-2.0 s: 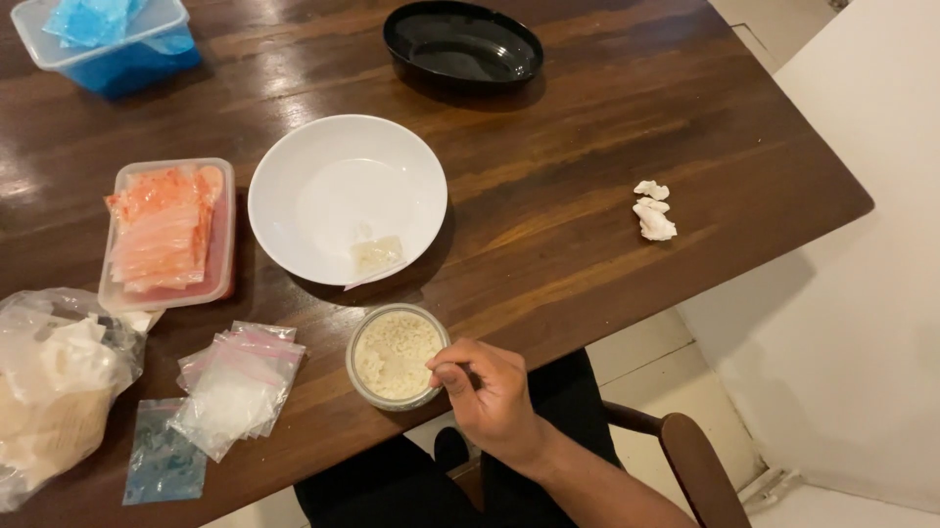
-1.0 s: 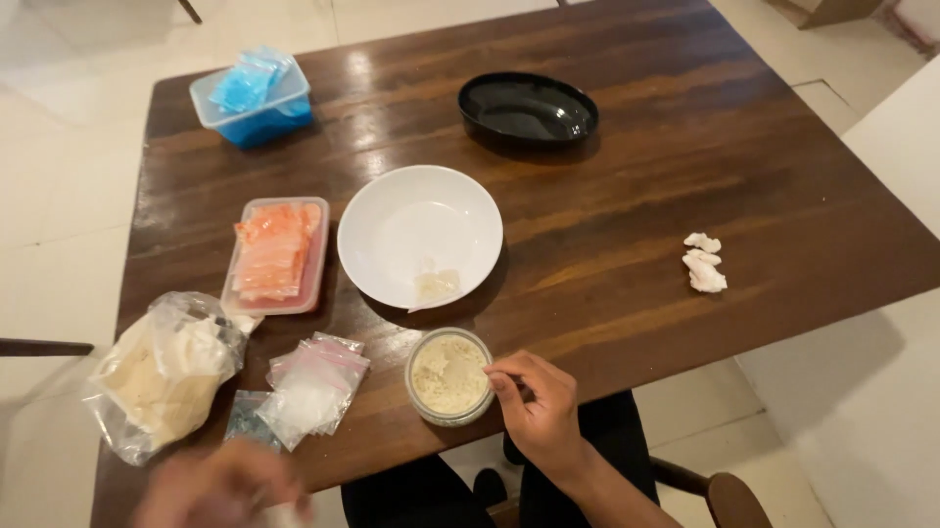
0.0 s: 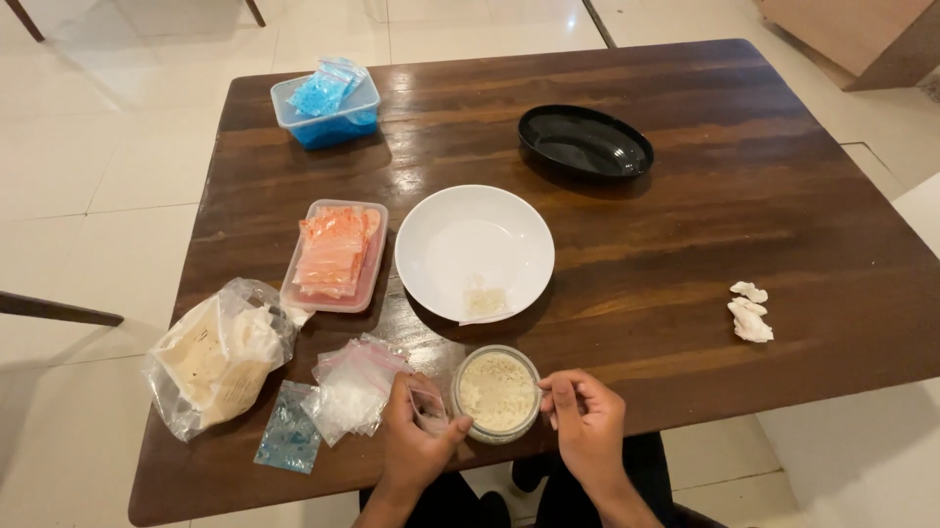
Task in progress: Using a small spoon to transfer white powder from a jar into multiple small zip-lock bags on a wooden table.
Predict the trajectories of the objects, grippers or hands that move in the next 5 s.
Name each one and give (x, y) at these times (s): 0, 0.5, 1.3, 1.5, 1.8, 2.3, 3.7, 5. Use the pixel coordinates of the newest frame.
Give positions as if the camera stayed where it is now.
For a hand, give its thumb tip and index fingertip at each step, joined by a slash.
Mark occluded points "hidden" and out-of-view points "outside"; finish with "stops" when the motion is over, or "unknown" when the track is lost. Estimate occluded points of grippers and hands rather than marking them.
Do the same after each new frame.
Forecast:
clear plastic spoon: (536, 386) (538, 386) (499, 424) (477, 448) (459, 451) (546, 384) (534, 399) (494, 435)
small zip-lock bag with pink seal: (427, 409) (425, 410) (449, 430) (449, 431) (445, 432) (440, 429) (442, 430) (449, 434)
left hand: (471, 415)/(432, 400) (463, 411)/(429, 400) (483, 444)/(447, 421) (482, 448)/(450, 419) (480, 447)/(449, 427) (477, 437)/(438, 429) (477, 442)/(443, 420) (485, 453)/(440, 429)
right hand: (557, 377)/(540, 388) (577, 369)/(559, 383) (560, 419)/(539, 423) (508, 461)/(491, 458) (489, 463)/(475, 462) (601, 382)/(579, 390) (564, 393)/(543, 405) (550, 440)/(532, 438)

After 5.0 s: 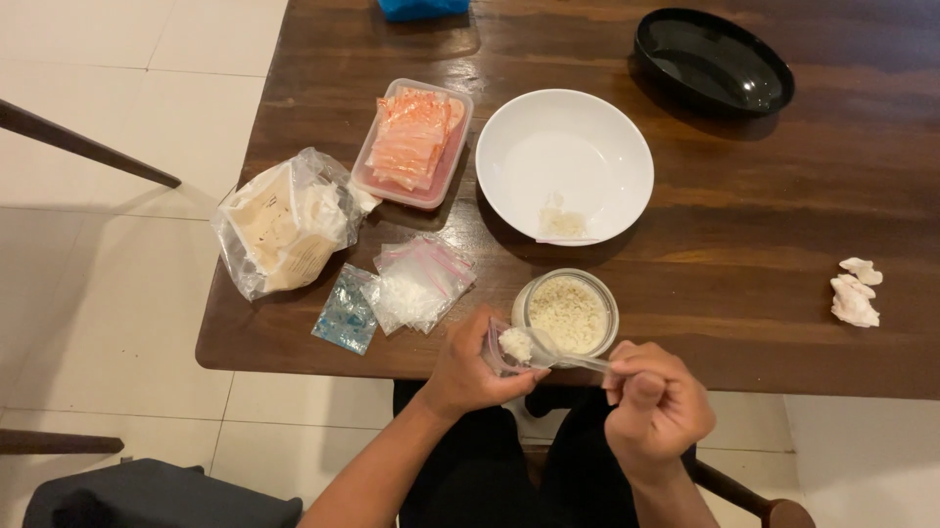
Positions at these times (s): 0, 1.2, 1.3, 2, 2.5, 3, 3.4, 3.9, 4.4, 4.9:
clear plastic spoon: (573, 359) (620, 322) (618, 321) (586, 304) hidden hidden hidden hidden (625, 327) (620, 312)
small zip-lock bag with pink seal: (508, 349) (486, 340) (480, 333) (554, 300) (655, 353) (684, 369) (691, 370) (670, 357) (504, 290) (506, 326)
left hand: (542, 375)/(501, 343) (528, 355)/(492, 334) (521, 346)/(487, 325) (538, 269)/(537, 258) (640, 344)/(628, 334) (687, 352)/(677, 362) (691, 367)/(699, 367) (692, 399)/(675, 323) (555, 318)/(516, 269) (543, 346)/(513, 315)
right hand: (640, 376)/(611, 371) (686, 318)/(656, 332) (658, 315)/(630, 327) (600, 317)/(595, 322) (680, 364)/(671, 363) (726, 366)/(687, 361) (731, 364)/(692, 366) (706, 373)/(687, 364) (657, 356)/(665, 283) (628, 320)/(623, 310)

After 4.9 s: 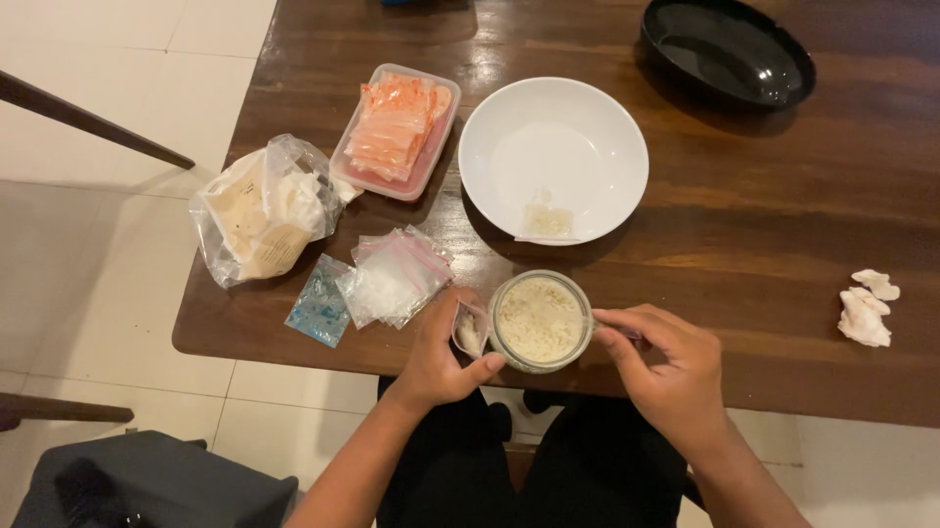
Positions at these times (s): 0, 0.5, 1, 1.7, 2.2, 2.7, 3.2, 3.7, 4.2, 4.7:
clear plastic spoon: (590, 323) (572, 335) (586, 321) (591, 321) (593, 321) (590, 323) (611, 318) (602, 361) (584, 386) (623, 377)
small zip-lock bag with pink seal: (470, 330) (474, 333) (476, 334) (479, 344) (476, 343) (476, 343) (482, 337) (536, 346) (536, 355) (541, 355)
left hand: (505, 354)/(481, 318) (510, 362)/(484, 316) (518, 370)/(480, 335) (523, 379)/(482, 340) (519, 379)/(483, 328) (518, 384)/(480, 322) (532, 369)/(474, 331) (587, 385)/(518, 334) (584, 384)/(522, 338) (590, 392)/(525, 334)
right hand: (597, 331)/(594, 320) (604, 337)/(584, 339) (628, 296)/(603, 313) (639, 295)/(612, 315) (631, 307)/(615, 320) (636, 304)/(617, 318) (710, 314)/(684, 320) (697, 382)/(670, 375) (660, 451)/(626, 421) (722, 438)/(670, 406)

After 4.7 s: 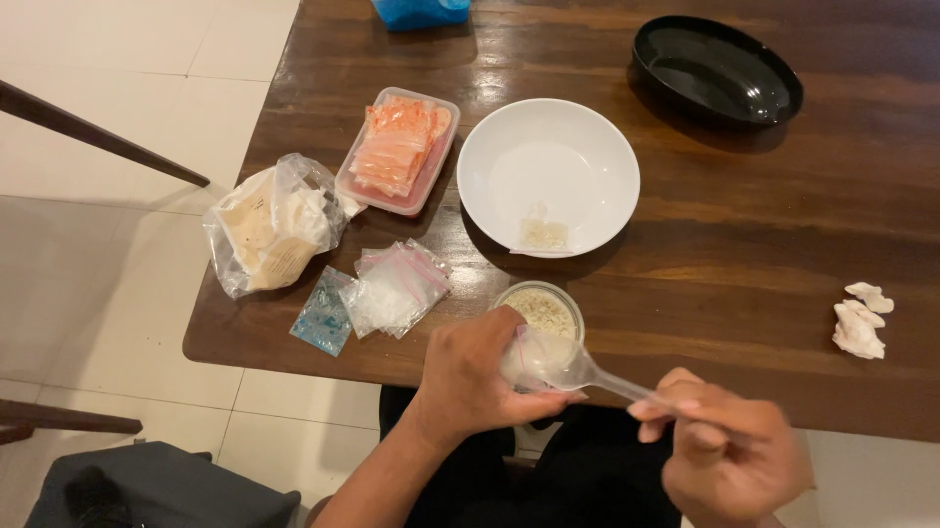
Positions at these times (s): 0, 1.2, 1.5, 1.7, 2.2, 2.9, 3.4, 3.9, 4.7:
clear plastic spoon: (609, 381) (589, 330) stops
small zip-lock bag with pink seal: (532, 361) (614, 398) (612, 442) (612, 453) (610, 449) (615, 408) (516, 224) stops
left hand: (580, 397)/(517, 340) (593, 393)/(602, 395) (596, 430)/(610, 422) (601, 442)/(607, 439) (593, 437)/(603, 434) (619, 398)/(614, 390) (520, 211)/(516, 211) (400, 217)/(375, 234) (414, 305)/(374, 257)
right hand: (699, 437)/(654, 409) (642, 420)/(626, 404) (675, 460)/(635, 444) (676, 472)/(636, 451) (675, 467)/(647, 456) (689, 455)/(665, 407) (792, 404)/(786, 370) (794, 275)/(788, 266) (695, 258)/(697, 246)

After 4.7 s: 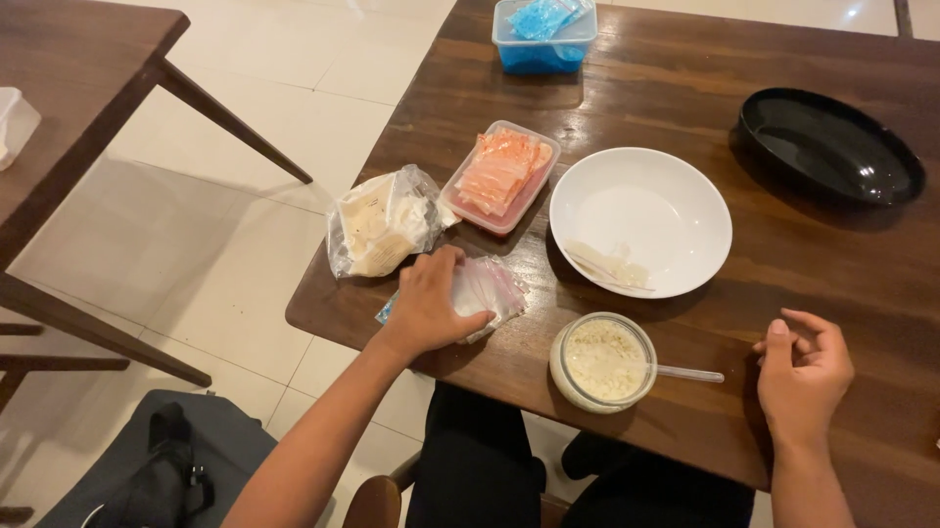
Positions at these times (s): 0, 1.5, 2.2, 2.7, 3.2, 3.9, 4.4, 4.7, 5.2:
clear plastic spoon: (661, 371) (656, 371) (649, 367) (649, 365) (654, 365) (628, 390) (575, 415) (601, 410) (641, 372)
small zip-lock bag with pink seal: (482, 293) (545, 378) (544, 379) (546, 378) (545, 383) (551, 391) (553, 398) (554, 397) (546, 385)
left hand: (491, 317)/(463, 267) (575, 418)/(548, 350) (576, 426)/(541, 362) (582, 418)/(542, 360) (580, 425)/(541, 364) (585, 426)/(548, 368) (585, 428)/(551, 371) (578, 422)/(550, 372) (574, 414)/(549, 362)
right hand: (781, 325)/(785, 314) (681, 381)/(664, 381) (675, 364)/(649, 375) (697, 351)/(669, 364) (711, 352)/(677, 364) (698, 410)/(674, 406) (596, 454)/(574, 430) (674, 445)/(643, 431) (661, 377)/(645, 368)

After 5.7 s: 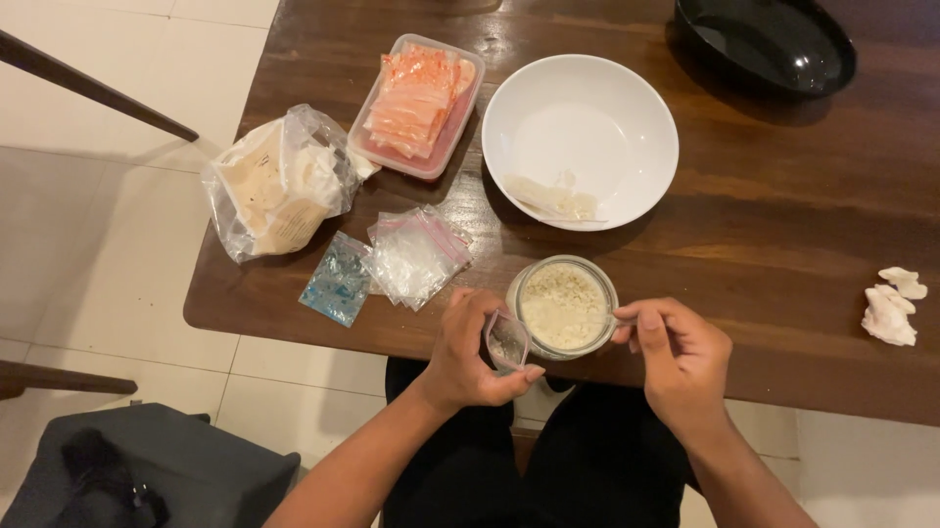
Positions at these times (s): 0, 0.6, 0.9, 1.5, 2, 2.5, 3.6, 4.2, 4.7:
clear plastic spoon: (608, 318) (613, 305) (607, 299) (604, 338) (539, 394) (555, 380) (605, 318) (613, 312) (616, 314)
right hand: (644, 309)/(617, 315) (671, 279)/(636, 293) (691, 279)/(652, 289) (701, 338)/(665, 338) (573, 442)/(549, 416) (606, 419)/(583, 400) (653, 305)/(620, 318) (681, 296)/(642, 310) (682, 295)/(640, 310)

